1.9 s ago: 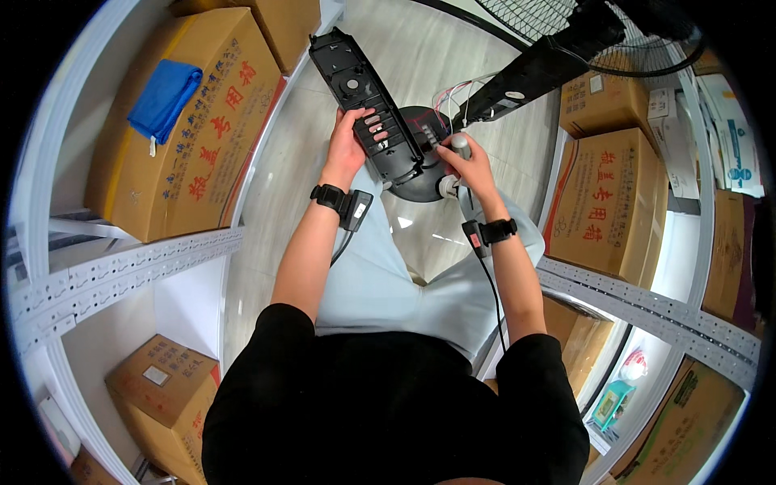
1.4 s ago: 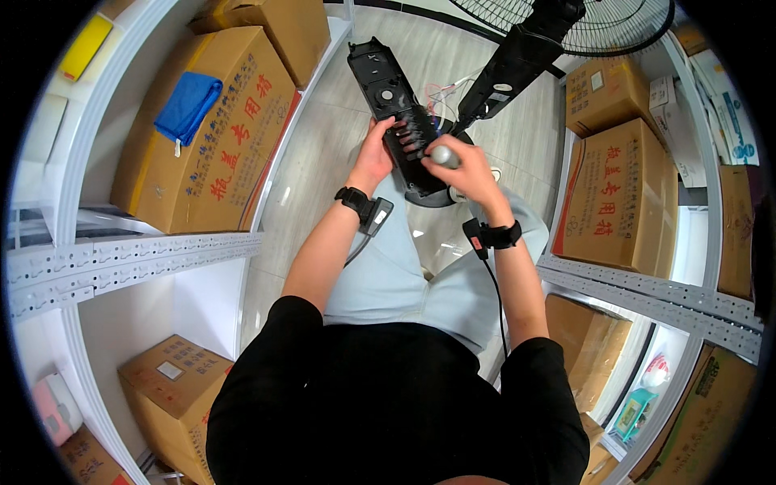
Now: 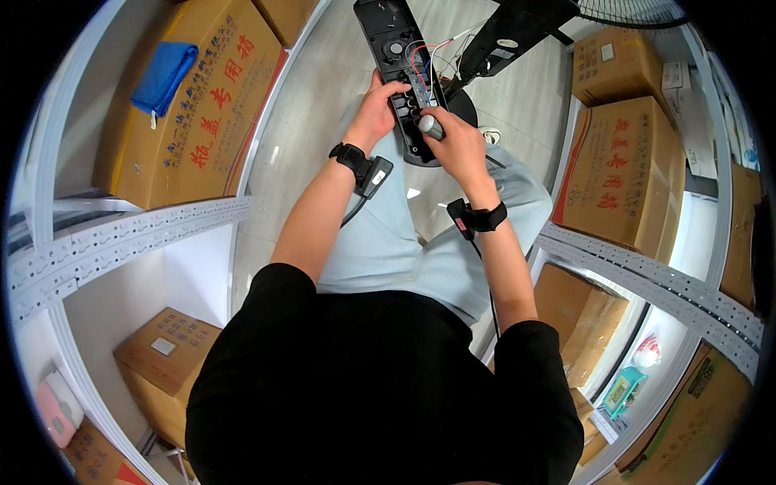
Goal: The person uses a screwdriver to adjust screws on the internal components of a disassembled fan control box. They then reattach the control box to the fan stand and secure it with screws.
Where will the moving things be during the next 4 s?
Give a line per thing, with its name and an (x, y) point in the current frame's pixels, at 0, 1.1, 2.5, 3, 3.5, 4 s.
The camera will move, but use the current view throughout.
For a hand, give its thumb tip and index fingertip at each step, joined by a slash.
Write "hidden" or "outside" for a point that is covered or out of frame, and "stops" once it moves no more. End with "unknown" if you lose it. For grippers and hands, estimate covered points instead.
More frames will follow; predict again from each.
black plastic control box panel: (403, 75) (395, 82) (361, 70) (363, 72) (361, 72) (367, 72)
gray-handled screwdriver: (432, 127) (435, 131) (385, 87) (422, 80) (450, 99) (450, 100)
wired push-button switch block: (421, 91) (414, 101) hidden (386, 93) stops
left hand: (406, 84)/(399, 64) (402, 80)/(391, 63) (373, 74)/(353, 61) (374, 72)/(355, 60) (372, 72)/(353, 60) (377, 75)/(360, 59)
right hand: (426, 132)/(427, 113) (423, 131)/(425, 110) (377, 95)/(383, 75) (389, 83)/(392, 69) (428, 78)/(429, 67) (430, 80)/(434, 73)

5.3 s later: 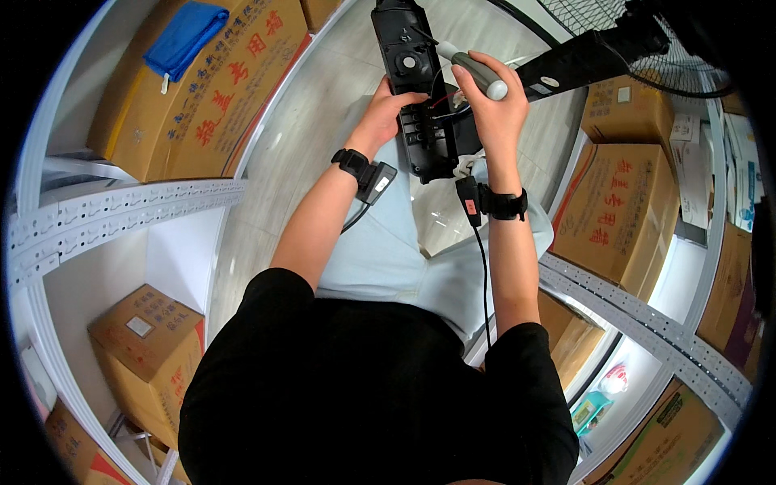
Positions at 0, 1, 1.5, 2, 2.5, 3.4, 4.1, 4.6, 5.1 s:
gray-handled screwdriver: (464, 63) (492, 105) (484, 112) (483, 112) (484, 113) (482, 114) (482, 114) (490, 103) (498, 102)
left hand: (425, 96)/(413, 74) (423, 96)/(381, 45) (423, 95)/(407, 57) (416, 83)/(413, 71) (412, 80)/(415, 73) (407, 77)/(416, 75) (407, 76)/(415, 74) (410, 77)/(419, 74) (423, 88)/(419, 64)
right hand: (457, 70)/(473, 57) (506, 113)/(511, 102) (502, 120)/(504, 109) (506, 121)/(504, 111) (507, 121)/(505, 110) (499, 125)/(503, 112) (498, 125)/(503, 112) (499, 115)/(526, 97) (516, 110)/(538, 108)

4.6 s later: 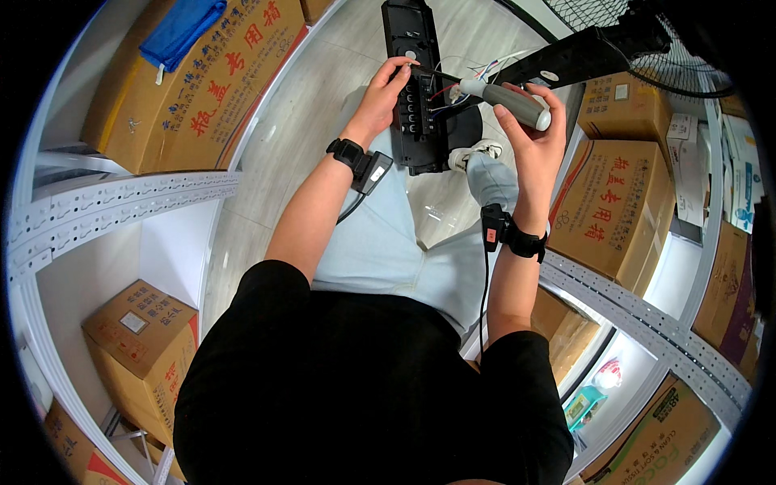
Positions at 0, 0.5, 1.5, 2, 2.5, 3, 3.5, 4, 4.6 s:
gray-handled screwdriver: (490, 93) (498, 92) (477, 95) (472, 79) stops
left hand: (408, 67)/(417, 64) (420, 78)/(417, 54) (427, 91)/(421, 50) stops
right hand: (499, 105)/(526, 88) (516, 100)/(538, 100) (480, 96)/(510, 89) (474, 72)/(502, 54) (485, 73)/(507, 49) (484, 66)/(515, 44) (478, 68)/(506, 45) (484, 68)/(511, 47) (484, 71)/(508, 48)

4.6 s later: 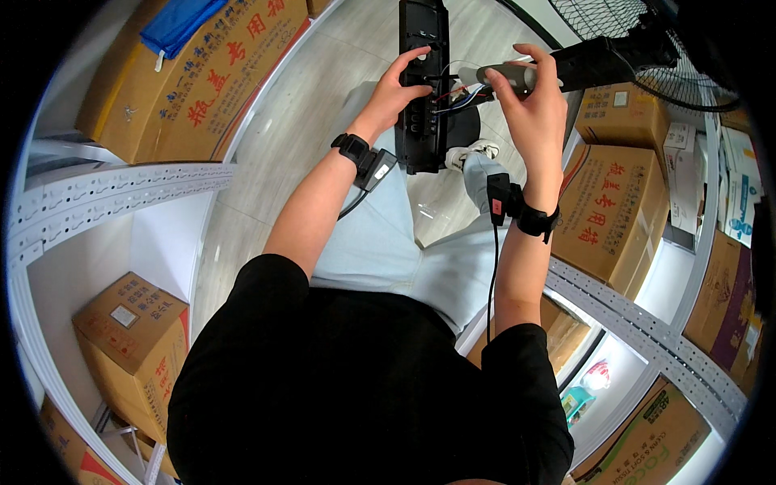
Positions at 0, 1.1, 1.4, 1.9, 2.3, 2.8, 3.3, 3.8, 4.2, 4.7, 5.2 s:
gray-handled screwdriver: (485, 76) (485, 78) (485, 79) (486, 81) (487, 80) (488, 78) (485, 79) (487, 79) (499, 54) (504, 60) (499, 83)
left hand: (432, 90)/(431, 52) (431, 91)/(430, 53) (432, 91)/(431, 52) (432, 92)/(433, 54) (433, 93)/(433, 54) (434, 93)/(434, 53) (433, 93)/(433, 53) (435, 94)/(435, 53) (436, 93)/(434, 52) (434, 84)/(432, 53) (417, 61)/(428, 62)
right hand: (495, 74)/(519, 53) (491, 76)/(520, 57) (487, 81)/(518, 54) (494, 79)/(523, 56) (493, 79)/(521, 56) (492, 73)/(522, 57) (487, 76)/(515, 61) (496, 71)/(526, 61) (505, 55)/(530, 53) (511, 64)/(535, 62) (515, 84)/(535, 81)

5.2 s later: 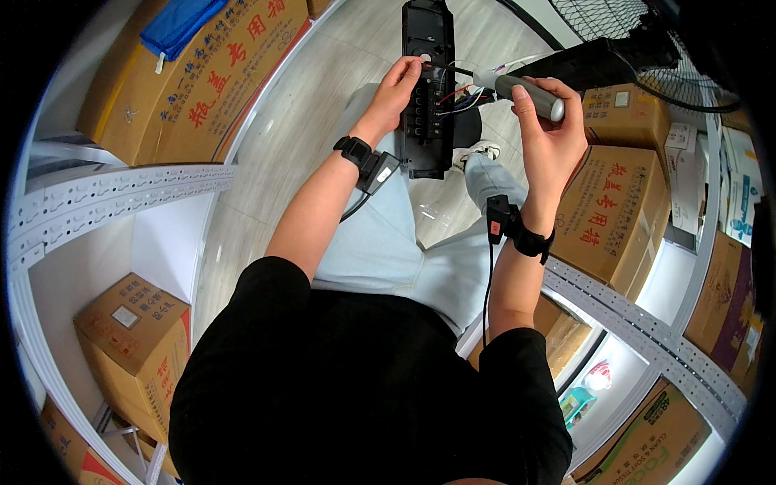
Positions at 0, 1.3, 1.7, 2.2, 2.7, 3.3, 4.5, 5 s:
gray-handled screwdriver: (501, 85) (488, 95) (514, 110) (499, 153) (489, 152) (487, 151) (484, 148) (481, 142)
left hand: (418, 62)/(429, 63) (409, 60)/(420, 63) (430, 79)/(428, 56) (434, 91)/(426, 52) (433, 90)/(426, 51) (432, 90)/(426, 52) (429, 86)/(422, 47) (426, 84)/(401, 36)
right hand: (517, 86)/(537, 83) (500, 116)/(518, 103) (531, 129)/(556, 118) (511, 156)/(536, 144) (499, 157)/(523, 142) (495, 157)/(521, 141) (489, 149)/(516, 115) (492, 152)/(511, 114)

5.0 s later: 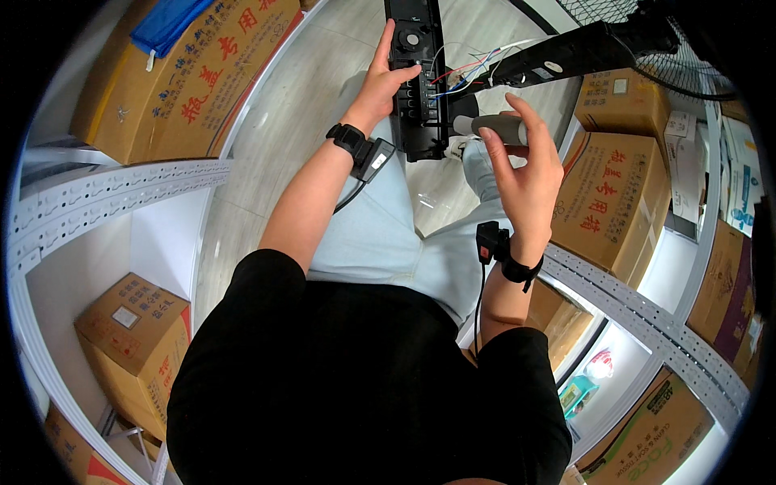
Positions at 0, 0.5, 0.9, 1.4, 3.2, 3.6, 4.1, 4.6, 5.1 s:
right hand: (489, 135)/(509, 96) (486, 131)/(515, 92) (488, 131)/(519, 89) (488, 132)/(523, 87) (480, 135)/(523, 86) (481, 135)/(520, 88) (485, 129)/(532, 84) (474, 134)/(524, 81) (480, 133)/(521, 81)

